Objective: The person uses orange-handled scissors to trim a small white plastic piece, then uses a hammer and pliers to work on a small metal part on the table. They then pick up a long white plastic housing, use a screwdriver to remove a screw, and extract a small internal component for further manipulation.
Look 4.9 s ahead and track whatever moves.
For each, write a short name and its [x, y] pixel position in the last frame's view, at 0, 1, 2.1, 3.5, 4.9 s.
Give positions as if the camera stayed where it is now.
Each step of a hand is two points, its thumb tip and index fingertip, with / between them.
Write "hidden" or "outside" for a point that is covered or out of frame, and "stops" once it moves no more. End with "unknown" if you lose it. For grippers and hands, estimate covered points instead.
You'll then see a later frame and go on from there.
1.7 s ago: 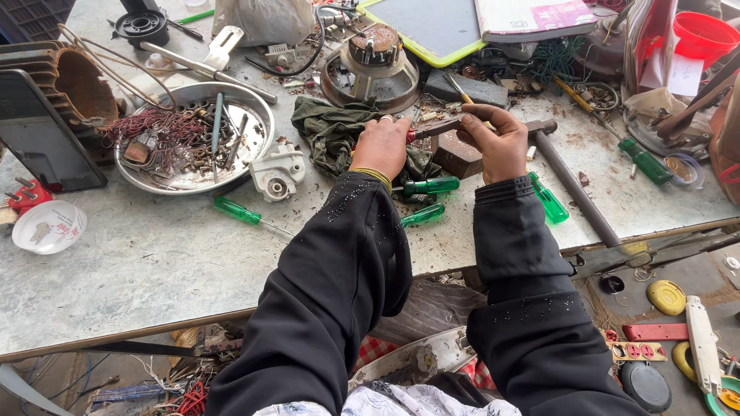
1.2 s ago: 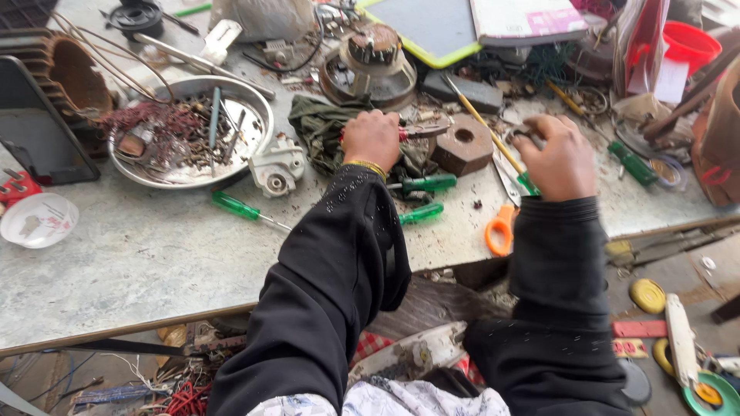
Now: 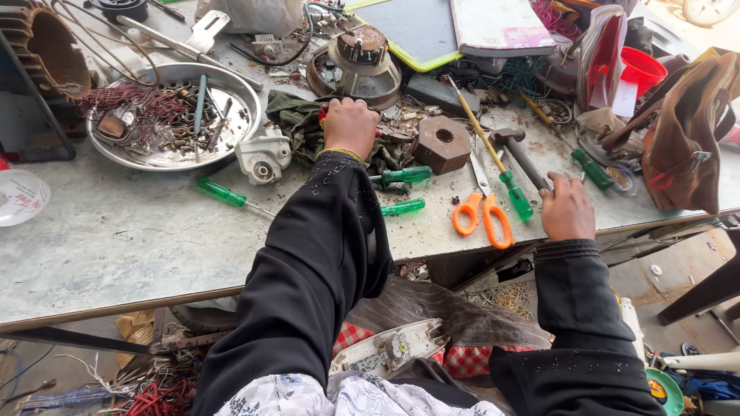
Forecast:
red-handled pliers: [377, 131] [392, 146] [379, 112] [401, 127] [394, 130]
hammer with dark metal handle: [531, 171] [471, 170] [528, 173] [545, 173] [545, 173]
left hand: [373, 127]/[367, 124] [378, 143]/[374, 142] [375, 121]/[358, 97] [381, 133]/[387, 115] [374, 130]/[374, 120]
right hand: [543, 192]/[551, 175] [481, 207]/[484, 169] [538, 198]/[541, 175] [449, 116]/[448, 111] [474, 107]/[474, 96]

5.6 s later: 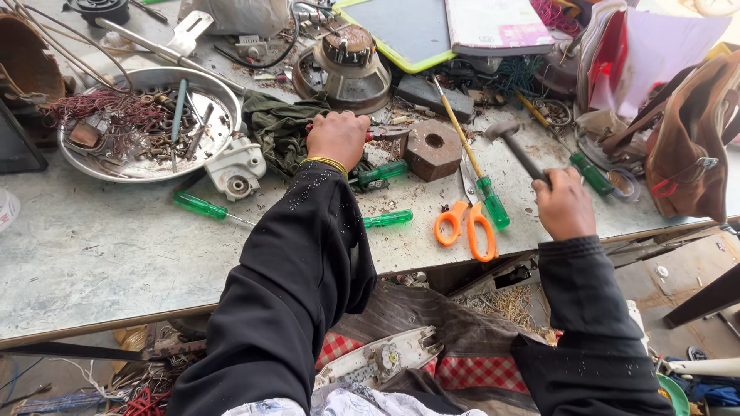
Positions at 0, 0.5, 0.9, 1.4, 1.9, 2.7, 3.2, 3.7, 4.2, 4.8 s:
red-handled pliers: [375, 135] [376, 141] [374, 141] [384, 141] [383, 133] [376, 128] [371, 129] [371, 135] [368, 128] [363, 106]
hammer with dark metal handle: [532, 169] [463, 136] [475, 102] [481, 132] [451, 140] [437, 139] [446, 136] [465, 86] [493, 140] [522, 190]
left hand: [359, 134]/[359, 130] [359, 138]/[361, 134] [364, 138]/[366, 134] [365, 138]/[369, 134] [368, 133]/[369, 130] [363, 129]/[361, 124] [361, 127]/[360, 122] [354, 129]/[357, 126] [357, 127]/[353, 123] [359, 119]/[346, 104]
right hand: [535, 181]/[544, 173] [470, 174]/[473, 144] [482, 159]/[485, 127] [479, 161]/[482, 156] [465, 175]/[457, 137] [453, 165]/[451, 147] [457, 159]/[452, 130] [472, 140]/[475, 93] [499, 176]/[500, 142] [424, 168]/[421, 141]

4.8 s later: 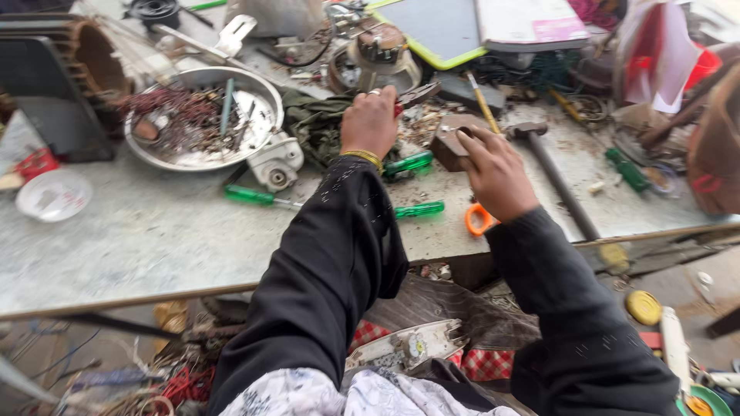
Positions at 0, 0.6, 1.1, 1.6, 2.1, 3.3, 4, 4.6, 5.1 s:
red-handled pliers: [405, 103] [360, 89] [325, 78] [291, 90] [407, 131] [483, 153] [643, 276] stops
left hand: [400, 115]/[388, 101] [390, 90]/[373, 80] [358, 59]/[350, 66] [311, 61]/[310, 66] [406, 111]/[400, 130] [423, 189]/[435, 147] [428, 127]/[440, 114] [457, 266]/[465, 257] [432, 314]/[444, 302]
right hand: [464, 165]/[462, 137] [441, 159]/[431, 138] [441, 156]/[430, 136] [437, 163]/[429, 138] [441, 156]/[441, 129] [551, 203]/[556, 191] outside outside outside

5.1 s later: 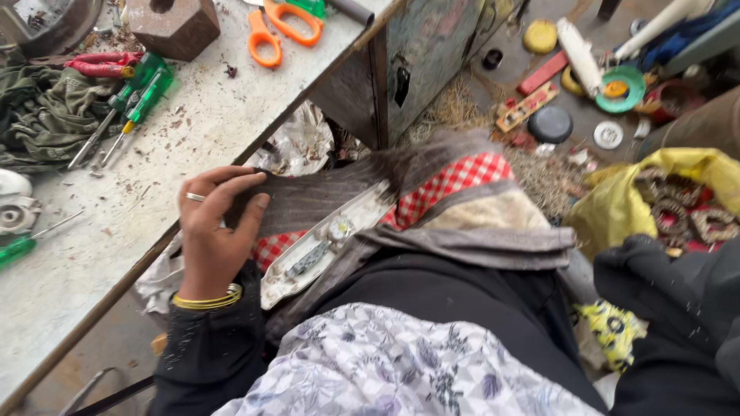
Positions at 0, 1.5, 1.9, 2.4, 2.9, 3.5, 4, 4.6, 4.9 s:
hammer with dark metal handle: [350, 9] [350, 9] [350, 9] [350, 9] [350, 9] [350, 9] outside [181, 7] [181, 7]
long white plastic housing: [327, 240] [295, 229] [264, 218] [273, 181] [195, 186] outside outside outside [4, 249]
green-handled screwdriver with steel shaft: [120, 103] [120, 103] [120, 103] [120, 103] [120, 103] [120, 103] [120, 103] [120, 103] [208, 54]
left hand: [263, 198]/[259, 179] [241, 310]/[215, 275] [183, 367]/[152, 323] [210, 322]/[256, 263] [205, 317]/[194, 237] outside/[46, 303] [31, 394]/outside [30, 381]/[39, 289] [30, 364]/[78, 257]
right hand: [526, 216]/[520, 179] [379, 217]/[374, 199] [365, 215]/[337, 193] [282, 188]/[261, 172] [262, 302]/[223, 253] [266, 201]/[243, 173] outside [158, 65]/[141, 65] [175, 57]/[161, 50]

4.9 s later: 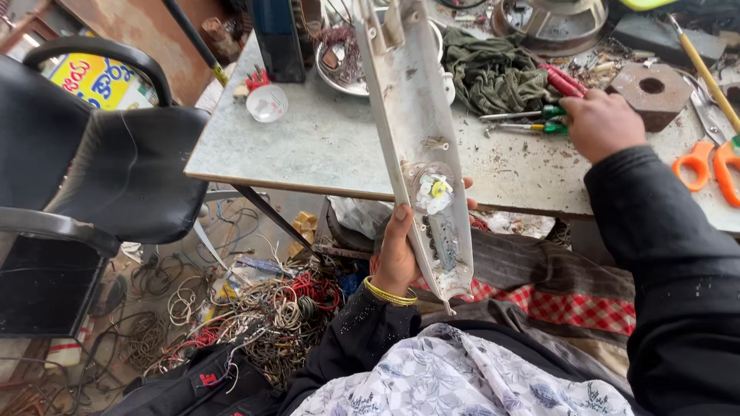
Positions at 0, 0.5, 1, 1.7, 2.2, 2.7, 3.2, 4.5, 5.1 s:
long white plastic housing: [419, 133] [415, 132] [439, 135] [490, 163] [531, 175] [493, 192] [465, 199] [480, 201] [585, 232]
green-handled screwdriver with steel shaft: [534, 113] [544, 111] [537, 271] [548, 333] [553, 351] [582, 391] [533, 388] [568, 370] outside
left hand: [401, 207]/[449, 175] [391, 201]/[452, 175] [406, 207]/[455, 175] [437, 238]/[468, 195] [475, 260]/[478, 205] [450, 257]/[460, 213] [432, 260]/[443, 217] [442, 249]/[459, 220] [528, 267]/[546, 247]
right hand: [569, 116]/[563, 104] [577, 103]/[582, 95] [569, 298]/[554, 283] [560, 330]/[537, 315] [551, 341]/[531, 319] [550, 357]/[561, 310] [529, 347]/[536, 313] [532, 352]/[543, 317] [580, 387]/[601, 371]

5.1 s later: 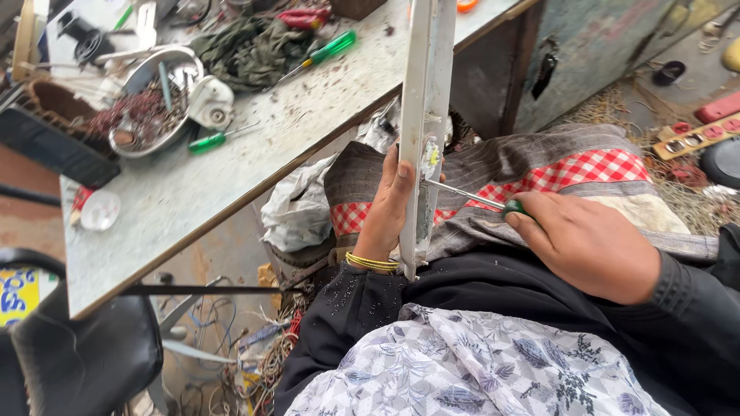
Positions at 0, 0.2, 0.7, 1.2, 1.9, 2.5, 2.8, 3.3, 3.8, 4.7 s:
long white plastic housing: [427, 104] [432, 99] [434, 101] [437, 103] [414, 108] [403, 111] [401, 112] [399, 112] [397, 109] [375, 115]
left hand: [401, 165]/[420, 138] [407, 161]/[423, 134] [408, 161]/[423, 134] [411, 159]/[427, 134] [391, 167]/[410, 137] [383, 168]/[399, 139] [380, 168]/[400, 139] [380, 167]/[401, 140] [379, 168]/[400, 141] [351, 162]/[414, 142]
right hand: [508, 224]/[515, 199] [530, 225]/[528, 194] [526, 226]/[534, 195] [525, 223]/[535, 206] [514, 228]/[517, 197] [502, 222]/[500, 193] [500, 218]/[500, 191] [504, 218]/[506, 192] [500, 224]/[505, 196] [511, 218]/[516, 192]

